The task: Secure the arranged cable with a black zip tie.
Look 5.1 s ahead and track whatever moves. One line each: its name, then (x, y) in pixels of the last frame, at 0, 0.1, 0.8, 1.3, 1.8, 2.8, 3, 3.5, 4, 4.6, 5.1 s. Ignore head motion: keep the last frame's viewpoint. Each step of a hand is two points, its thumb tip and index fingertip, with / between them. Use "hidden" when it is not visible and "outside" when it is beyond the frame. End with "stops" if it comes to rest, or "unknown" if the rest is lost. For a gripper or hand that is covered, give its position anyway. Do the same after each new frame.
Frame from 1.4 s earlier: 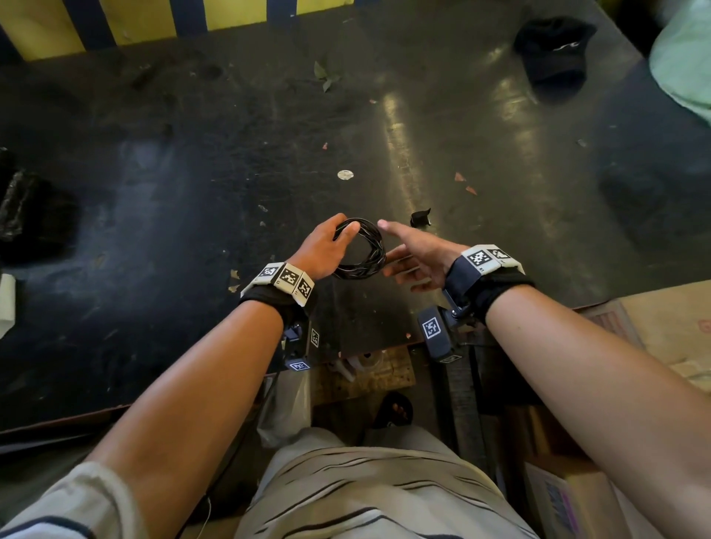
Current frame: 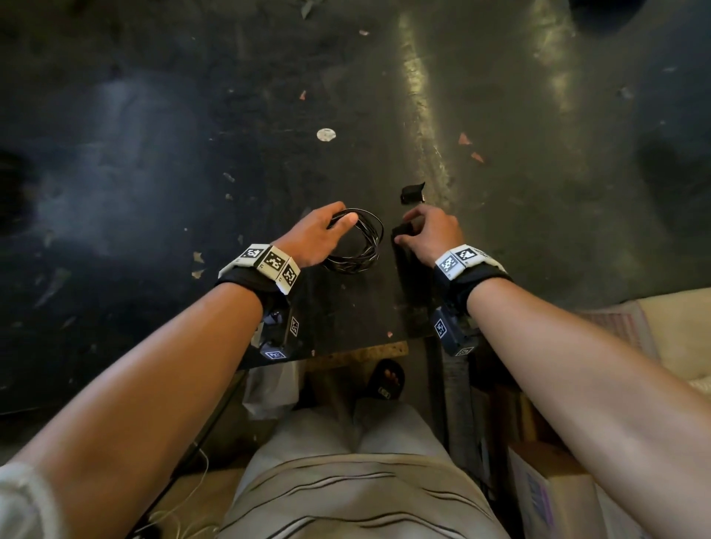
coiled black cable: (352, 240) (350, 244) (352, 250) (343, 259) (339, 259) (332, 258) (328, 260) (327, 267) (336, 270) (348, 270) (361, 258)
black cable tie strap: (403, 231) (400, 232) (392, 227) (377, 227) (372, 240) (349, 242) (347, 243) (353, 247) (349, 256) (362, 259) (379, 242)
left hand: (356, 215)/(355, 226) (355, 219)/(353, 231) (359, 222)/(364, 232) (349, 232)/(351, 245) (346, 229)/(351, 244) (340, 231)/(345, 244) (338, 234)/(338, 249) (341, 240)/(336, 255) (346, 241)/(340, 260) (357, 239)/(352, 252) (359, 225)/(360, 239)
right hand: (395, 238)/(402, 222) (396, 239)/(399, 226) (379, 237)/(391, 231) (374, 231)/(379, 226) (366, 242)/(370, 234) (360, 238)/(354, 237) (353, 222)/(347, 236) (380, 235)/(346, 239) (354, 259)/(354, 251) (357, 270)/(362, 271) (369, 249)/(372, 248)

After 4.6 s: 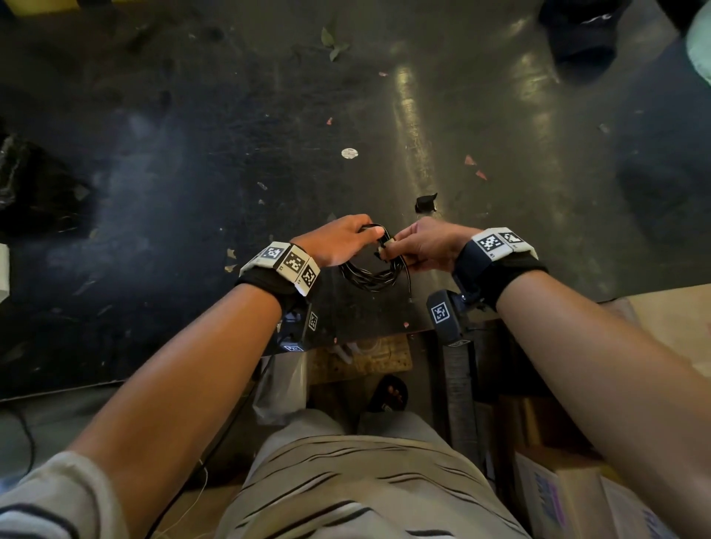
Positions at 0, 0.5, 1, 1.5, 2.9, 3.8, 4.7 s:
coiled black cable: (372, 258) (381, 250) (420, 238) (471, 221) (431, 231) (424, 249) (406, 249)
black cable tie strap: (384, 247) (397, 236) (439, 225) (492, 218) (451, 221) (444, 241) (427, 243)
black cable tie strap: (425, 203) (425, 203) (425, 203) (422, 199) (413, 223) (408, 246) (391, 243)
left hand: (380, 230)/(375, 243) (380, 221)/(381, 233) (420, 207)/(418, 218) (424, 205)/(414, 189) (391, 222)/(404, 217) (396, 242)/(394, 244) (389, 246)/(383, 234)
right hand: (380, 257)/(384, 258) (389, 242)/(391, 241) (430, 232)/(435, 218) (481, 222)/(492, 212) (438, 225)/(448, 215) (434, 242)/(443, 234) (417, 244)/(425, 236)

